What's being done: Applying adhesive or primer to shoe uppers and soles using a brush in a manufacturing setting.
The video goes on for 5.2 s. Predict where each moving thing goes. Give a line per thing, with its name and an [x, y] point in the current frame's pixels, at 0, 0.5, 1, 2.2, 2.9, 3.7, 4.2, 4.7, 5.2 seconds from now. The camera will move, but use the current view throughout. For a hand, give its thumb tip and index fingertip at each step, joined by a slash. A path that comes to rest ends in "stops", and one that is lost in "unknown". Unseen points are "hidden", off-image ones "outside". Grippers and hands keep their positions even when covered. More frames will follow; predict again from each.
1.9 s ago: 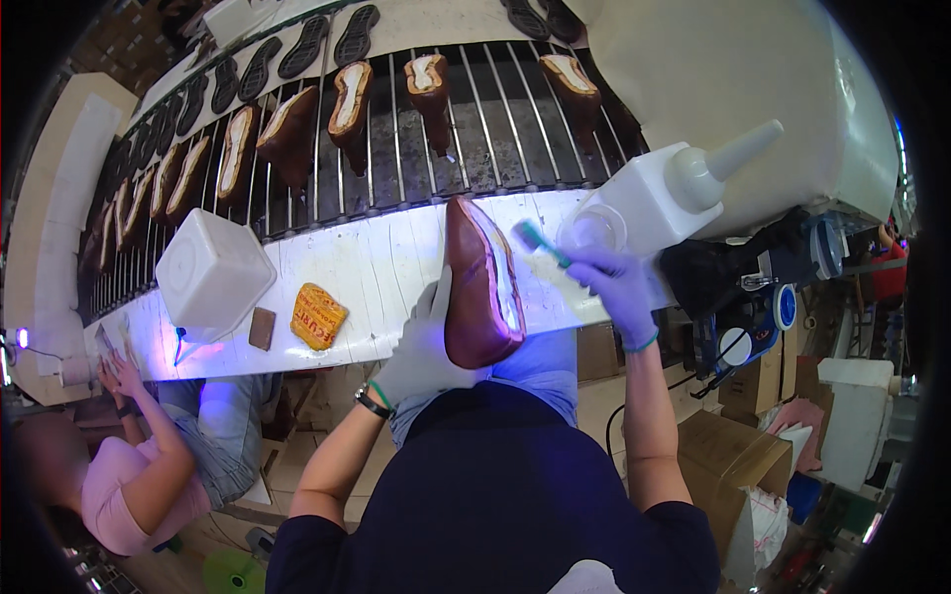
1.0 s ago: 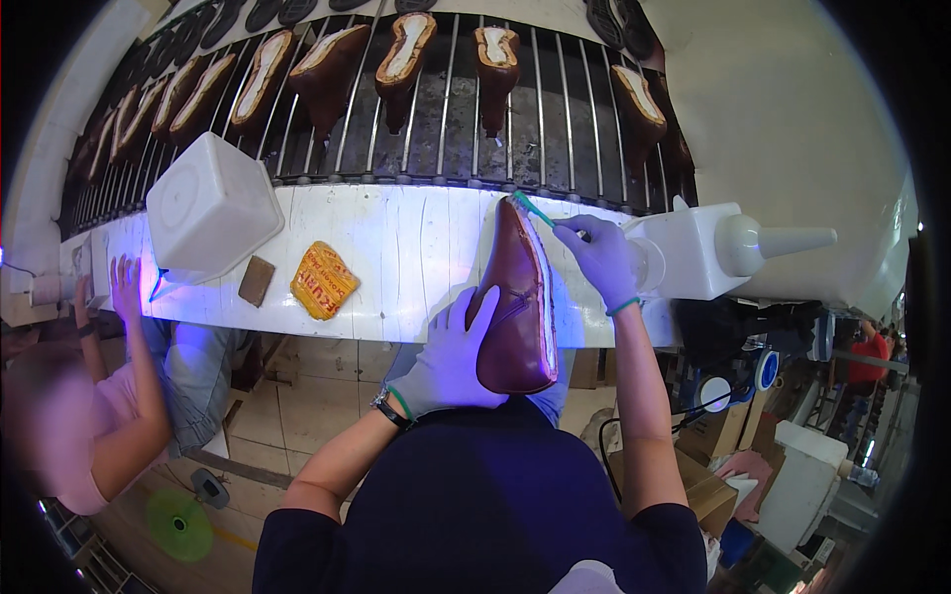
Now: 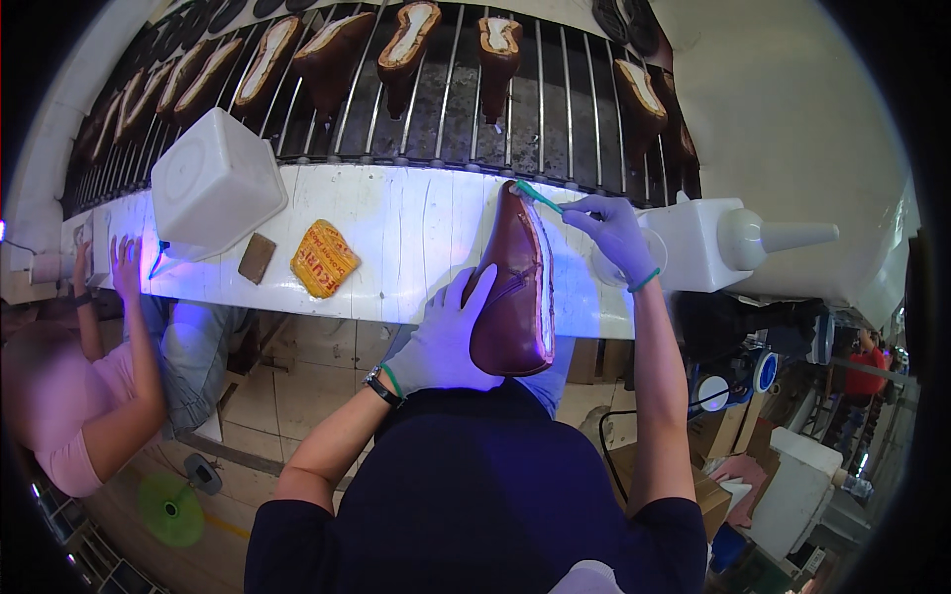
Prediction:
brown leather boot upper: [514, 285] [513, 286] [512, 287] [511, 287] [502, 284] [499, 283] [487, 276] [471, 267] [471, 261]
green toothbrush: [548, 202] [544, 194] [559, 240] [558, 286] [546, 207] [547, 280] [549, 319] [491, 274] [505, 242]
left hand: [501, 374]/[491, 268] [500, 376]/[491, 269] [500, 376]/[489, 267] [492, 371]/[482, 263] [488, 374]/[476, 258] [486, 374]/[472, 257] [475, 366]/[463, 245] [451, 352]/[452, 243] [452, 344]/[456, 230]
right hand: [567, 219]/[565, 212] [564, 212]/[562, 204] [584, 255]/[580, 249] [584, 317]/[577, 304] [575, 227]/[570, 214] [579, 290]/[569, 276] [587, 308]/[575, 294] [537, 268]/[524, 249] [549, 243]/[536, 223]

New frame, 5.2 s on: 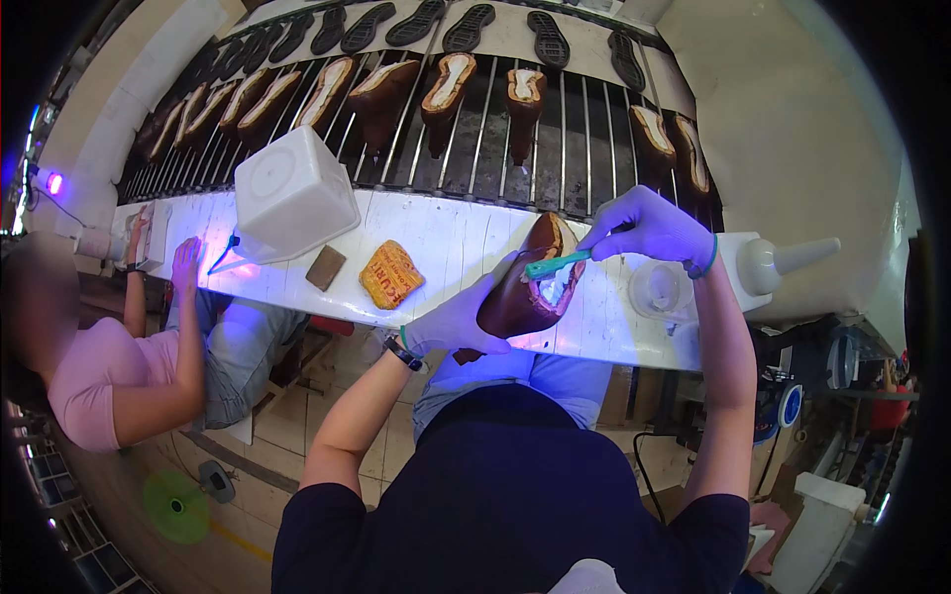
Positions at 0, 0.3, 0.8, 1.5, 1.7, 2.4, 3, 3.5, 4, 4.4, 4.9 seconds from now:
brown leather boot upper: [529, 282] [530, 278] [515, 264] [496, 253] [497, 254] [498, 256] [513, 260] [546, 265] [558, 278] [560, 271] [571, 285]
green toothbrush: [562, 261] [577, 272] [581, 261] [577, 230] [562, 232] [555, 234] [617, 206] [556, 290] [665, 240] [643, 279] [633, 283]
left hand: [509, 352]/[516, 256] [507, 342]/[526, 243] [498, 316]/[514, 254] [470, 294]/[492, 257] [471, 295]/[492, 258] [474, 297]/[494, 259] [496, 299]/[510, 274] [548, 320]/[543, 289] [558, 331]/[536, 260] [561, 333]/[541, 246] [570, 349]/[549, 251]
right hand: [598, 263]/[587, 247] [610, 269]/[600, 254] [615, 257]/[604, 241] [609, 230]/[599, 217] [596, 231]/[585, 216] [592, 228]/[583, 215] [633, 233]/[627, 219] [574, 329]/[595, 271] [672, 295]/[670, 254] [676, 297]/[667, 271] [669, 297]/[661, 274]

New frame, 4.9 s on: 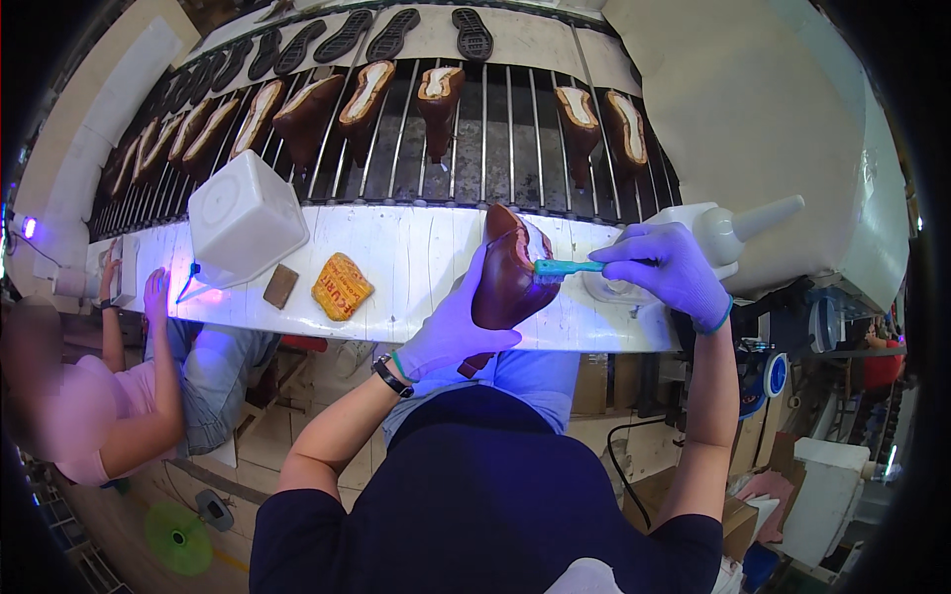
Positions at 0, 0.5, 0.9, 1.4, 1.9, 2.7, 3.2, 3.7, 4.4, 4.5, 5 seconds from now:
brown leather boot upper: [513, 276] [513, 272] [484, 197] [477, 112] stops
green toothbrush: [571, 267] [566, 211] [661, 229] [704, 296] [664, 328] [650, 327] [642, 326] [665, 314] [624, 282] [623, 281] [625, 298]
brown leather boot upper: [626, 132] [626, 132] [626, 132] [626, 132] [626, 132] [610, 142] [625, 136] [452, 204] [442, 208] [439, 226] [431, 295]
left hand: [516, 341]/[487, 244] [511, 342]/[484, 253] [490, 232]/[490, 197] [474, 140]/[457, 133] [607, 137]/[601, 125] [602, 90]/[604, 101] [609, 82]/[619, 90] [369, 180]/[380, 162] [476, 240]/[447, 211] [466, 255]/[439, 216] [471, 321]/[443, 288]
right hand: [612, 277]/[600, 254] [595, 230]/[591, 214] [672, 265]/[670, 250] [690, 316]/[695, 300] [648, 330]/[633, 327] [626, 340]/[613, 342] [632, 334]/[620, 334] [647, 325]/[638, 319] [628, 304]/[635, 303] [628, 301]/[634, 302] [633, 303]/[620, 302]

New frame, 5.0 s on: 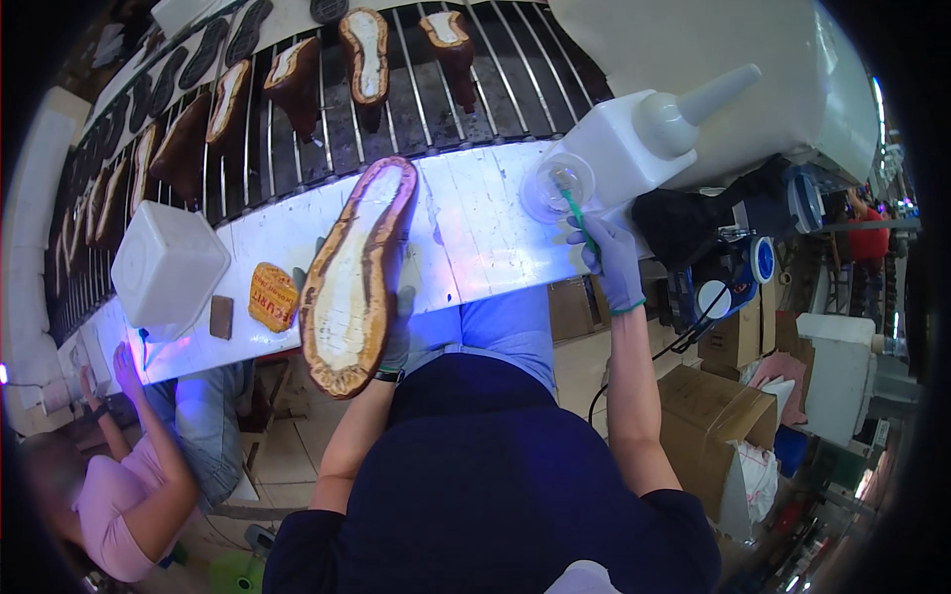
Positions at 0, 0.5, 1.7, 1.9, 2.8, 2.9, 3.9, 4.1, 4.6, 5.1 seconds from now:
green toothbrush: [576, 215] [491, 271] [490, 222] [488, 270] [485, 249] [486, 257] [473, 202] [456, 214] [584, 181] [572, 199]
brown leather boot upper: [357, 276] [452, 281] [456, 283] [452, 282] [449, 274] [448, 277] [439, 240] [448, 228] [420, 179] [441, 271]
left hand: [409, 289]/[369, 263] [438, 274]/[423, 244] [467, 288]/[439, 271] [468, 288]/[439, 266] [465, 271]/[420, 227] [465, 269]/[427, 227] [452, 316]/[467, 209] [441, 301]/[466, 228] [406, 221]/[412, 188] [399, 235]/[438, 231]
right hand: [587, 219]/[572, 221] [533, 281]/[520, 260] [525, 242]/[518, 224] [526, 286]/[515, 264] [522, 274]/[514, 248] [523, 284]/[513, 258] [523, 223]/[511, 189] [519, 219]/[499, 187] [600, 207]/[602, 191] [590, 225]/[592, 214]

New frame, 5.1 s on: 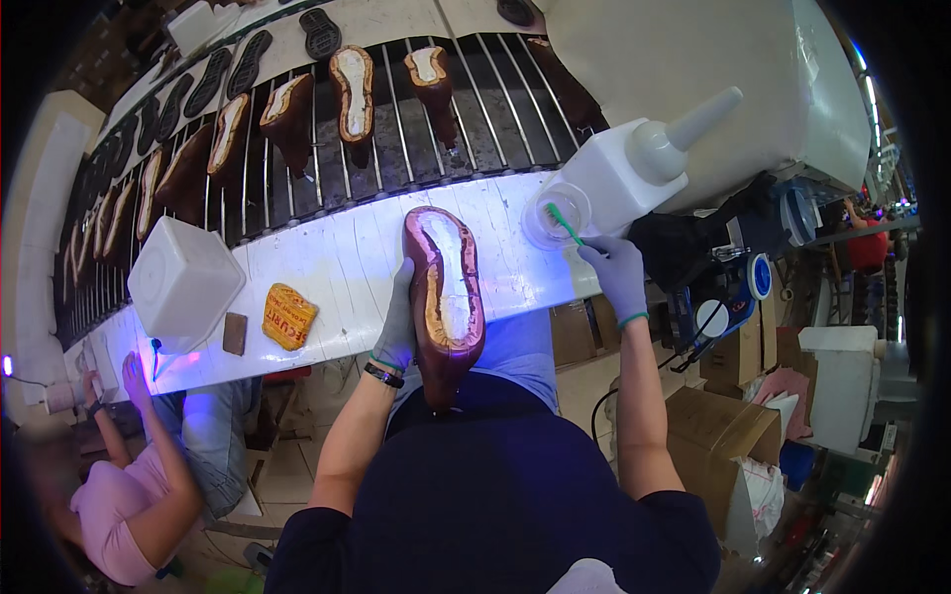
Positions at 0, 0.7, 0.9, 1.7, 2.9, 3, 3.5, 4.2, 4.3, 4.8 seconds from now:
green toothbrush: [566, 226] [525, 294] [521, 277] [495, 115] [507, 240] [514, 297] [501, 286] [508, 323] [500, 322] [485, 302]
brown leather boot upper: [444, 297] [450, 269] [455, 265] [467, 267] [448, 275] [440, 267] [433, 260] [461, 312] [459, 321] [450, 348]
left hand: [405, 263]/[441, 260] [408, 220]/[437, 215] [422, 222]/[440, 209] [484, 275]/[445, 222] [438, 247]/[439, 217] [423, 240]/[428, 213] [405, 221]/[420, 206] [465, 272]/[470, 249] [498, 312]/[485, 261] [508, 349]/[516, 321]
right hand: [584, 250]/[585, 239] [573, 299]/[557, 270] [568, 291]/[553, 263] [547, 148]/[537, 124] [564, 229]/[540, 209] [565, 286]/[544, 269] [554, 275]/[535, 254] [554, 302]/[529, 286] [549, 301]/[525, 285] [528, 283]/[501, 267]

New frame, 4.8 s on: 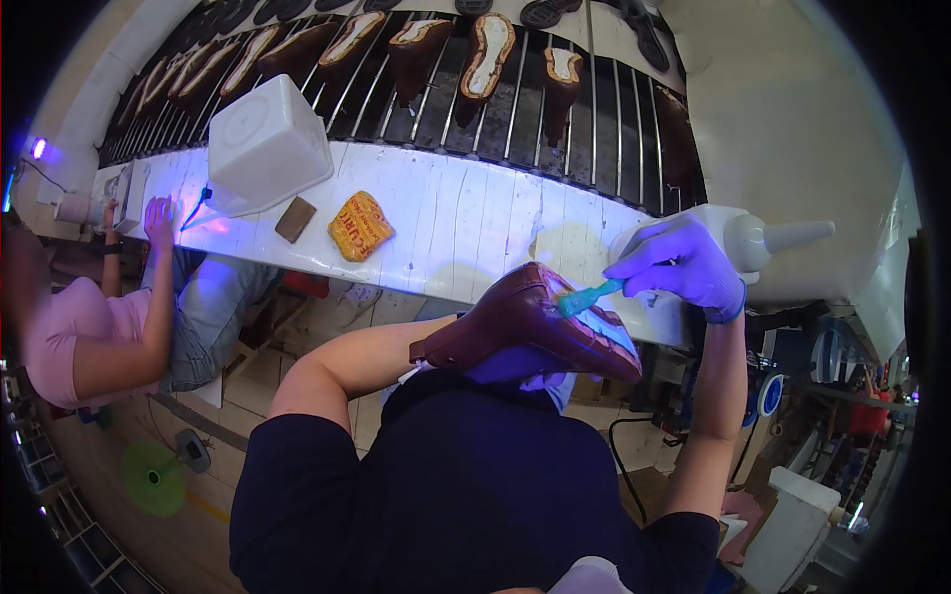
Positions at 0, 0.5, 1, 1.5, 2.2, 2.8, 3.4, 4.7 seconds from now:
green toothbrush: [591, 296] [595, 292] [679, 241] [642, 275] [617, 272] [681, 225] [657, 292] [657, 292]
brown leather boot upper: [535, 322] [544, 308] [519, 254] [511, 260] [521, 278] [524, 262] [533, 214] [608, 96]
left hand: [592, 345]/[600, 326] [607, 329]/[606, 301] [565, 234]/[550, 199] [560, 266]/[577, 241] [568, 277]/[561, 245] [541, 221]/[552, 199] [487, 172]/[508, 168] [522, 241]/[525, 236]
right hand: [629, 297]/[615, 272] [636, 303]/[626, 275] [694, 279]/[697, 264] [666, 292]/[665, 264] [649, 291]/[645, 262] [691, 265]/[693, 249] [530, 321]/[550, 260] [529, 224]/[559, 199]

